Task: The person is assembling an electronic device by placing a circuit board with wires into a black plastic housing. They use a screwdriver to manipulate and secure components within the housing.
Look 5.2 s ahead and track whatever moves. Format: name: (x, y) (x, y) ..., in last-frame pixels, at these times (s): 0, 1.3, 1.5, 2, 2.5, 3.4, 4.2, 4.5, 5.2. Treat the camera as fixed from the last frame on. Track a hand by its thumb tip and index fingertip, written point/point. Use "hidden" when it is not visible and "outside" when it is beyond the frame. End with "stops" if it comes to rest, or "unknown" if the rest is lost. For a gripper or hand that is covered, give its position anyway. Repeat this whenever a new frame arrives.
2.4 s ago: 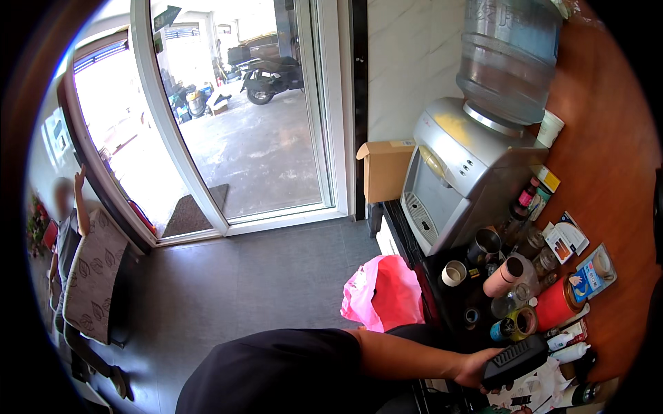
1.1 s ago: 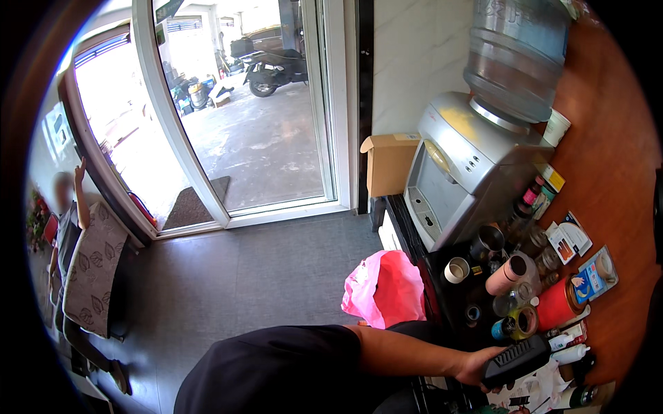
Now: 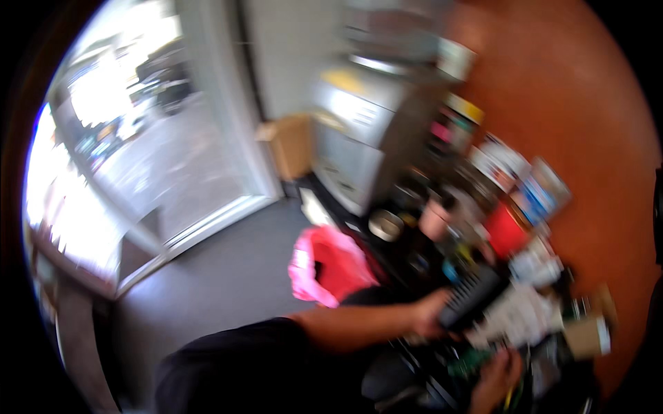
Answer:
black plastic housing: (473, 297) (458, 294) (454, 300) (461, 311) (472, 327) (466, 314) (502, 322) (503, 315) (506, 299)
circuit board with wires: (469, 362) (469, 366) (466, 365) (466, 360) (458, 369) (442, 361) (470, 361) (468, 355) (477, 361)
small dark-handled screwdriver: hidden (498, 354) (496, 351) (497, 358) (492, 350) (484, 342) (503, 342) (505, 347) (517, 359)
left hand: (462, 292)/(480, 310) (458, 289)/(482, 298) (458, 296)/(479, 301) (465, 337)/(486, 309) (471, 319)/(480, 338) (457, 324)/(467, 332) (475, 342)/(486, 317) (474, 332)/(484, 316) (474, 315)/(487, 301)
right hand: (502, 350)/(499, 348) (484, 355)/(485, 348) (484, 353)/(483, 346) (486, 353)/(486, 350) (491, 353)/(487, 350) (470, 342)/(465, 338) (495, 338)/(489, 336) (495, 342)/(491, 338) (505, 351)/(502, 347)

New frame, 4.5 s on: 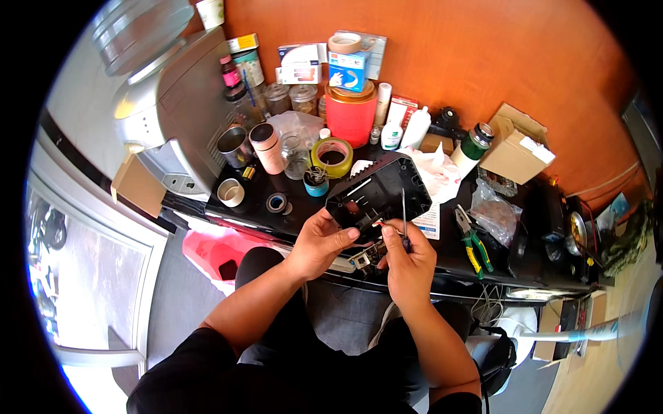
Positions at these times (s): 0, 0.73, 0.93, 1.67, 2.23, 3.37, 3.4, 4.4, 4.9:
black plastic housing: (378, 195) (364, 178) (365, 180) (376, 191) (375, 185) (383, 193) (384, 192) (385, 200) (386, 214)
circuit board with wires: (368, 257) (379, 258) (377, 257) (384, 261) (383, 262) (384, 260) (384, 259) (381, 260) (377, 267)
small dark-handled screwdriver: (405, 225) (426, 230) (425, 229) (432, 234) (437, 238) (440, 224) (440, 224) (423, 234) (405, 236)
left hand: (355, 231)/(357, 208) (336, 215)/(347, 193) (338, 217)/(350, 197) (339, 216)/(354, 199) (341, 215)/(359, 200) (359, 225)/(362, 201) (360, 225)/(362, 201) (357, 227)/(359, 204) (355, 224)/(359, 210)
right hand: (387, 227)/(383, 225) (402, 230)/(398, 227) (404, 228)/(399, 226) (408, 232)/(405, 228) (414, 236)/(414, 227) (421, 228)/(414, 223) (420, 229)/(414, 223) (398, 232)/(399, 227) (393, 236)/(398, 228)

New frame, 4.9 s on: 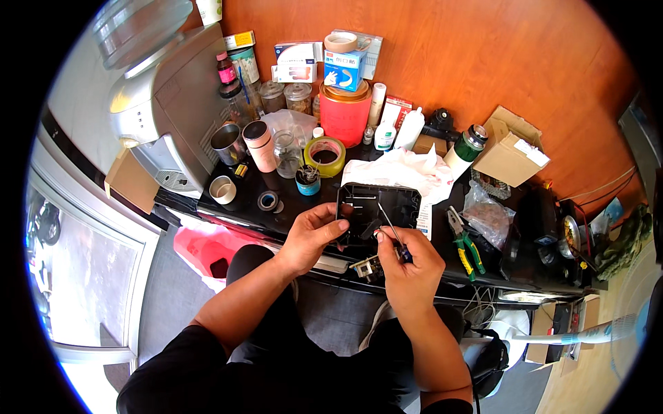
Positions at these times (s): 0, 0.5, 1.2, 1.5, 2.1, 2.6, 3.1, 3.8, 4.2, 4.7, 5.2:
black plastic housing: (377, 214) (368, 205) (359, 207) (340, 203) (346, 228) (344, 224) (339, 218) (339, 226) (341, 230) (343, 228) (349, 226)
circuit board with wires: (367, 267) (368, 264) (355, 255) (366, 258) (358, 265) (352, 264) (344, 265) (346, 269) (356, 272) (355, 271) (362, 270)
small dark-handled screwdriver: (396, 236) (403, 229) (393, 221) (418, 234) (397, 223) (371, 216) (354, 214) (351, 220) (366, 216) (357, 218) (360, 212)
left hand: (346, 223)/(350, 210) (343, 222)/(341, 203) (331, 213)/(336, 200) (316, 197)/(320, 187) (323, 191)/(340, 204) (343, 216)/(349, 206) (336, 219)/(342, 205) (333, 215)/(340, 211) (328, 193)/(341, 210) (324, 190)/(336, 212) (342, 224)/(347, 208)
right hand: (384, 236)/(389, 228) (382, 233)/(386, 228) (375, 232)/(372, 230) (397, 228)/(393, 226) (377, 225)/(379, 219) (358, 216)/(363, 218) (348, 217)/(355, 215) (349, 226)/(357, 220) (358, 217)/(361, 217) (355, 222)/(363, 224) (361, 215)/(370, 221)

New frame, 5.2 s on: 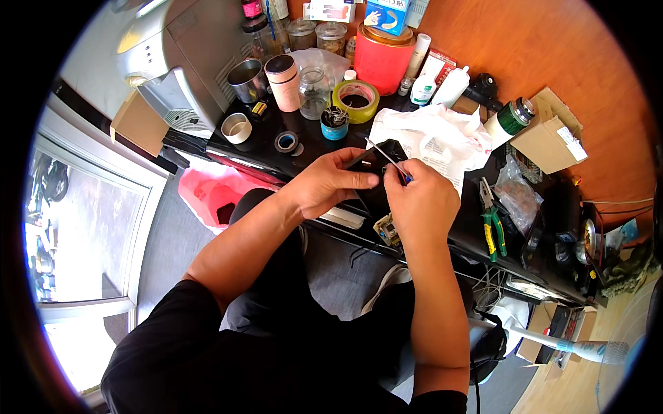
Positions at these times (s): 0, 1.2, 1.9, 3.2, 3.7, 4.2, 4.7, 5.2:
black plastic housing: (379, 178) (354, 154) (364, 164) (350, 154) (356, 156) (360, 159) stops
circuit board with wires: (387, 230) (364, 214) (373, 206) (360, 210) (361, 217) (360, 220) (360, 218) (354, 218)
small dark-handled screwdriver: (394, 165) (381, 141) (389, 138) (418, 153) (428, 163) (433, 160) stops
left hand: (373, 174)/(378, 158) (327, 111)/(351, 117) (361, 144)/(368, 126) (344, 137)/(349, 120) (353, 145)/(354, 123) (354, 149)/(359, 131) stops
right hand: (395, 168)/(403, 175) (375, 150)/(385, 160) (389, 145)/(397, 152) (386, 170)/(385, 134) (379, 175)/(394, 135) (386, 171)/(395, 136) stops

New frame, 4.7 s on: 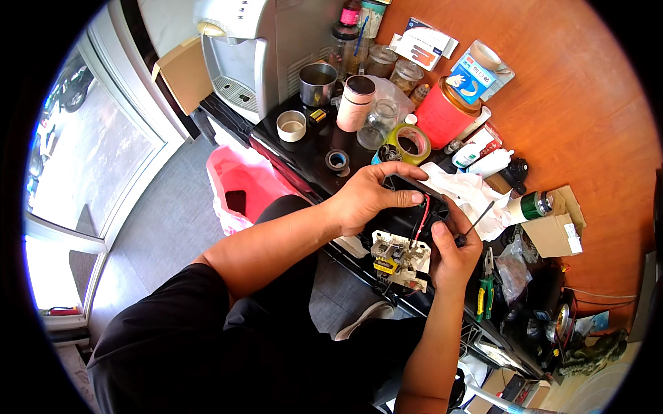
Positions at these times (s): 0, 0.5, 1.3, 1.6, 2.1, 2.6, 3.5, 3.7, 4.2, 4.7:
small dark-handled screwdriver: (471, 229) (473, 232) (470, 232) (469, 234) (470, 234) (468, 236) (474, 230) (474, 230) (463, 230) (466, 209)
right hand: (433, 224)/(445, 198) (434, 227)/(446, 201) (432, 228)/(443, 203) (432, 229)/(444, 205) (429, 231)/(442, 205) (428, 235)/(441, 209) (440, 225)/(449, 201) (440, 224)/(449, 201) (440, 220)/(449, 199) (447, 216)/(449, 199)

